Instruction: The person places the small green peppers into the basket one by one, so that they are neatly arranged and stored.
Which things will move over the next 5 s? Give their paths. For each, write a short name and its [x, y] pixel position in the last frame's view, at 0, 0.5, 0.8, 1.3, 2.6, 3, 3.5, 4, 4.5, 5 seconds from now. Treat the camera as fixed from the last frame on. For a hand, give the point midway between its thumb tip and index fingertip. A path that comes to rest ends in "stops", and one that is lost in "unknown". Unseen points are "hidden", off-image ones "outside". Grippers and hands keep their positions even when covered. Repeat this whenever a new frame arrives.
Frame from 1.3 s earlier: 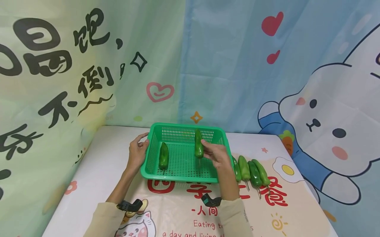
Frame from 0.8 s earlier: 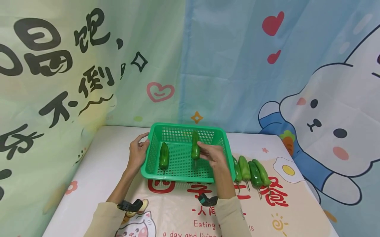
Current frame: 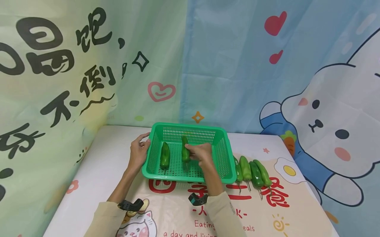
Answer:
green pepper: [185, 150] [181, 152] [178, 154] [176, 157] [171, 158] stops
right hand: [192, 146] [187, 148] [184, 151] [182, 149] [177, 151] [180, 150] [183, 150] [186, 152] [195, 147] [205, 145]

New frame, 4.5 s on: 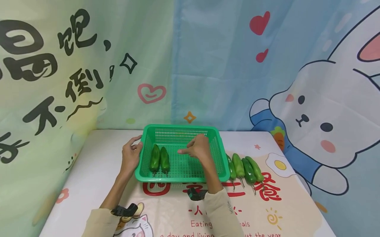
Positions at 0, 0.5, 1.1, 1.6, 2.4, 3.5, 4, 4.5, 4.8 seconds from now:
right hand: [188, 147] [198, 144] [212, 145] [229, 144] [247, 149] [260, 158] [259, 162] stops

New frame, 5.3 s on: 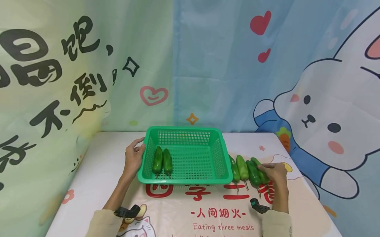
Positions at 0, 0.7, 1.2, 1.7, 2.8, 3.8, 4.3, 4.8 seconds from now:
light green pepper: [261, 170] [262, 172] [264, 170] [262, 165] [250, 159] [238, 152] [231, 150] [218, 148]
right hand: [264, 164] [268, 166] [270, 164] [269, 159] [258, 153] [246, 147] [238, 144] [227, 143]

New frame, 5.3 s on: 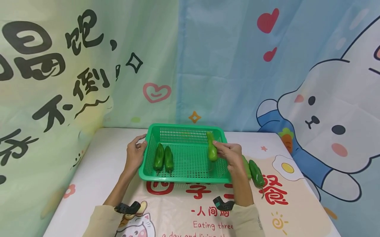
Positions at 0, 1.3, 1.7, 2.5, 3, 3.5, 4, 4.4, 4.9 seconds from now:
light green pepper: [212, 148] [196, 150] [192, 152] [182, 153] [178, 153] [176, 155] [176, 158] stops
right hand: [219, 143] [202, 144] [198, 146] [189, 148] [184, 146] [183, 148] stops

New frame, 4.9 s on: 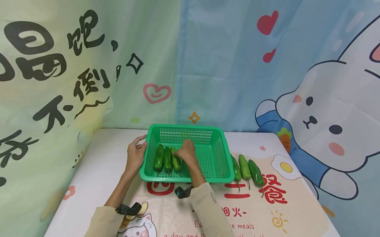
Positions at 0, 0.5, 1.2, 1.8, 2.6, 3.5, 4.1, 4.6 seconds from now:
right hand: [182, 149] [183, 149] [187, 149] [192, 150] [202, 148] [223, 149] [236, 152] [248, 155]

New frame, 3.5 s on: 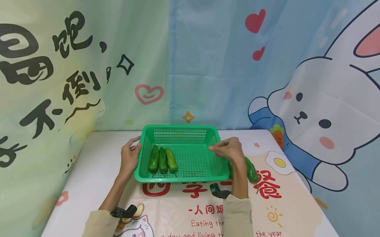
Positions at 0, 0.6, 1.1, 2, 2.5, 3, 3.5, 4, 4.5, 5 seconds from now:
right hand: [216, 147] [230, 150] [241, 152] [256, 159] [260, 163] [259, 166] stops

